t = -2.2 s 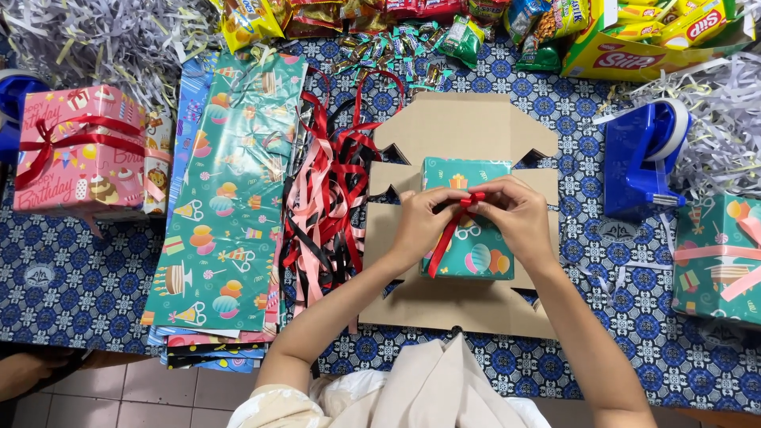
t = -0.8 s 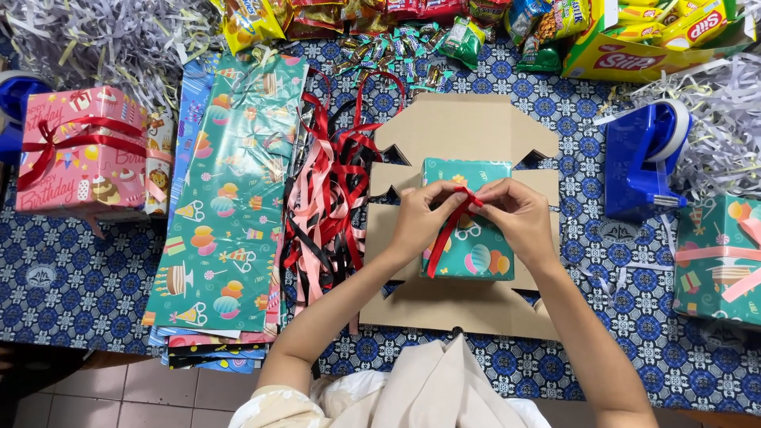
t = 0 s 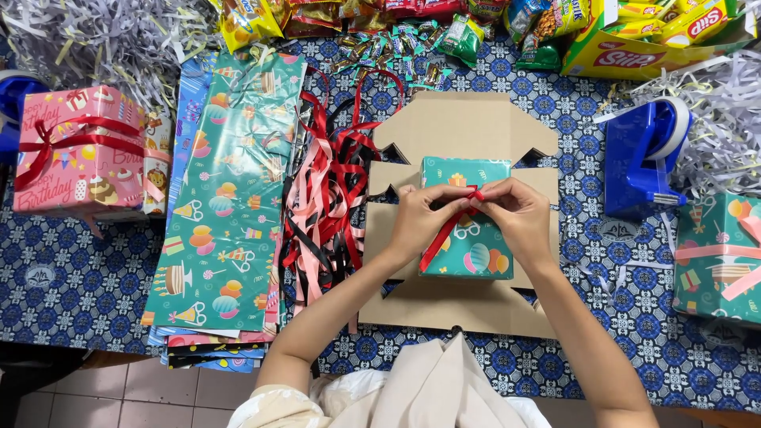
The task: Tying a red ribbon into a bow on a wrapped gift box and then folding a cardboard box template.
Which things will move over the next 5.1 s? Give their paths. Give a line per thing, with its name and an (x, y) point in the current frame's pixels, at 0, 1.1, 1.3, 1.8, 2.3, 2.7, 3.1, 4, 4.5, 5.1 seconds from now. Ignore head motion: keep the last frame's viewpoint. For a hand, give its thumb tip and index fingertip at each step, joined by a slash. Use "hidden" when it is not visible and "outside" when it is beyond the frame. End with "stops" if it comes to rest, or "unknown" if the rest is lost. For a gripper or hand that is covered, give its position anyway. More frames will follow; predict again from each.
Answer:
left hand: (468, 201)/(473, 190) (465, 195)/(460, 202) (464, 198)/(458, 206) (460, 225)/(460, 211) (472, 211)/(468, 199) (466, 204)/(468, 199) (457, 196)/(451, 194) (447, 199)/(439, 182) (441, 206)/(443, 184) (437, 211)/(440, 180)
right hand: (469, 201)/(478, 198) (469, 207)/(474, 202) (468, 208)/(474, 203) (466, 208)/(474, 203) (471, 207)/(478, 200) (470, 204)/(473, 192) (478, 202)/(484, 198) (482, 204)/(485, 197) (488, 206)/(489, 200) (492, 205)/(490, 201)

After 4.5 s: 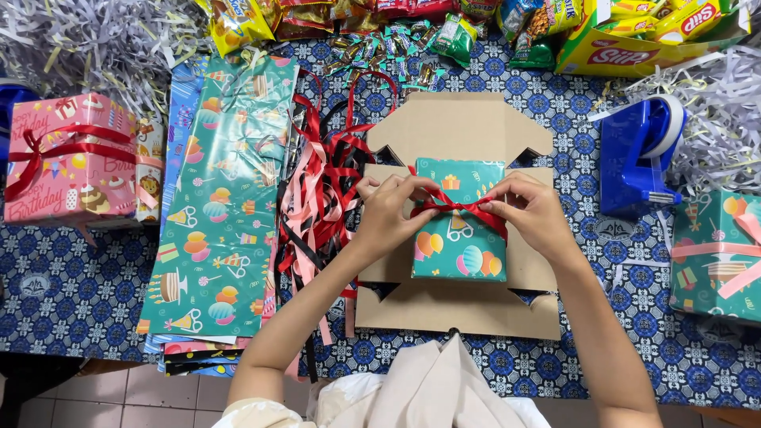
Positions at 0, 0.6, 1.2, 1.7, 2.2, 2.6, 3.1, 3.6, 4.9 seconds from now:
red satin ribbon: (459, 207) (459, 206) (460, 207) (464, 202) (460, 206) (462, 208) (475, 209) stops
left hand: (436, 208)/(438, 186) (432, 213)/(435, 181) (432, 213)/(435, 182) (431, 214)/(435, 182) (438, 204)/(436, 181) (451, 204)/(453, 188) (466, 208)/(468, 202) (463, 205)/(465, 200) (461, 210)/(469, 186)

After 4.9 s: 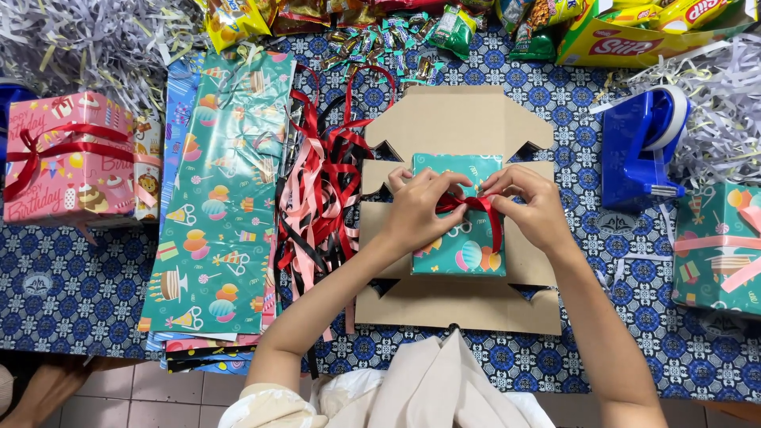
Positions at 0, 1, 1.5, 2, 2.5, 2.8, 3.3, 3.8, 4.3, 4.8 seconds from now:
left hand: (463, 205)/(470, 181) (422, 209)/(419, 190) (432, 187)/(433, 181) (454, 237)/(460, 234) (457, 239)/(465, 237) (454, 240)/(459, 239) (455, 242)/(461, 241) (450, 224)/(452, 210) (462, 223)/(464, 204) (445, 223)/(448, 208)
right hand: (489, 199)/(487, 196) (494, 193)/(489, 180) (490, 214)/(489, 196) (490, 210)/(486, 205) (480, 248)/(483, 219) (489, 249)/(484, 228) (480, 252)/(489, 224) (505, 218)/(508, 201) (483, 203)/(479, 199) (484, 204)/(483, 195)

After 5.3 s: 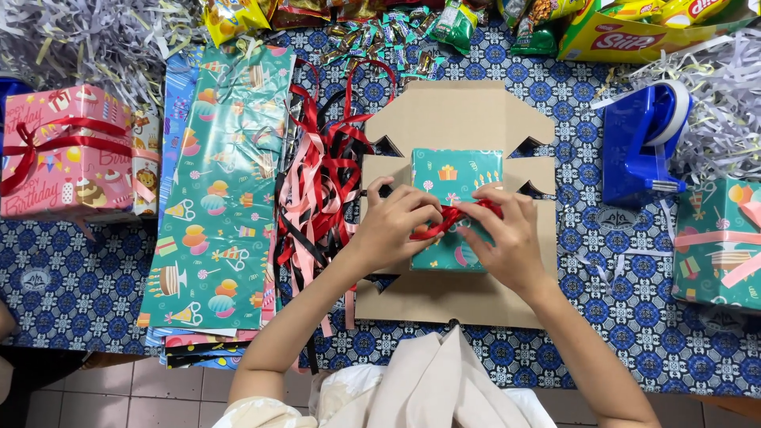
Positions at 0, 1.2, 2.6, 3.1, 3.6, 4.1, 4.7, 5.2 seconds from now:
red satin ribbon: (454, 215) (450, 219) (477, 209) (475, 210) (465, 204) (463, 198) (466, 200) (469, 203)
left hand: (438, 233)/(437, 223) (446, 224)/(438, 222) (474, 201)/(488, 196) (467, 206)/(481, 201) (478, 197)/(485, 181) (472, 188)/(487, 165) (453, 185)/(499, 169) (456, 191)/(503, 172)
right hand: (456, 225)/(456, 203) (436, 228)/(449, 210) (469, 226)/(457, 235) (466, 225)/(455, 235) (472, 226)/(456, 237) (480, 226)/(463, 239) (478, 224)/(474, 218) (494, 229)/(480, 211)

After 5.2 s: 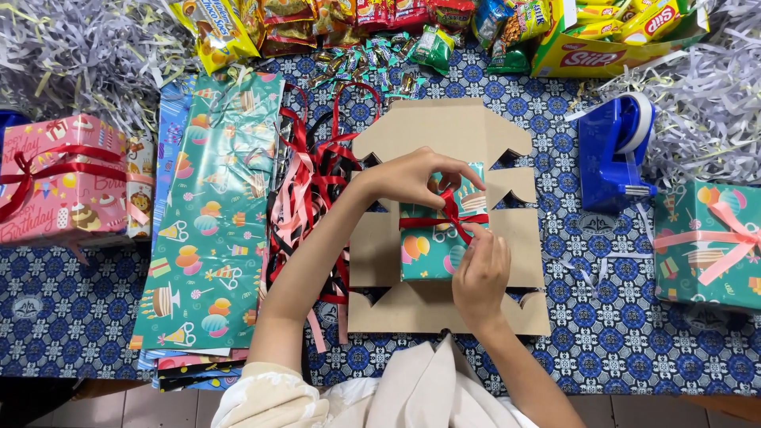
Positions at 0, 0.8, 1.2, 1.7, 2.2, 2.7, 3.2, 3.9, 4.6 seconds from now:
left hand: (440, 206)/(480, 187) (449, 208)/(486, 190) (450, 188)/(473, 179) (448, 187)/(463, 167) (454, 188)/(467, 168) (440, 189)/(450, 183) (437, 224)/(420, 205) (421, 224)/(414, 222) (437, 201)/(437, 189)
right hand: (476, 240)/(462, 224) (472, 239)/(459, 222) (462, 233)/(459, 219) (449, 239)/(444, 242) (447, 235)/(444, 244) (459, 236)/(454, 224) (457, 225)/(462, 215) (467, 216)/(461, 215) (468, 202)/(469, 192)

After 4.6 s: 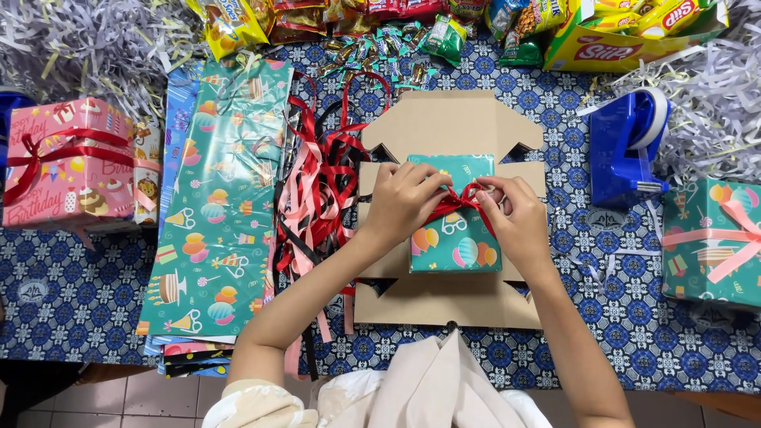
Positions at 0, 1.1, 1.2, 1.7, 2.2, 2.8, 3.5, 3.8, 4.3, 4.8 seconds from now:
left hand: (447, 192)/(448, 179) (453, 213)/(461, 196) (453, 211)/(463, 197) (439, 201)/(439, 182) (435, 192)/(429, 178) (445, 208)/(441, 195) (451, 195)/(449, 186) (456, 199)/(448, 194) (451, 195)/(449, 188) (442, 191)/(441, 185)
right hand: (479, 194)/(481, 183) (475, 185)/(466, 175) (476, 182)/(469, 173) (487, 191)/(487, 185) (473, 208)/(473, 203) (488, 187)/(487, 182) (470, 195)/(465, 183) (465, 199)/(457, 184) (475, 190)/(461, 174) (455, 202)/(450, 193)

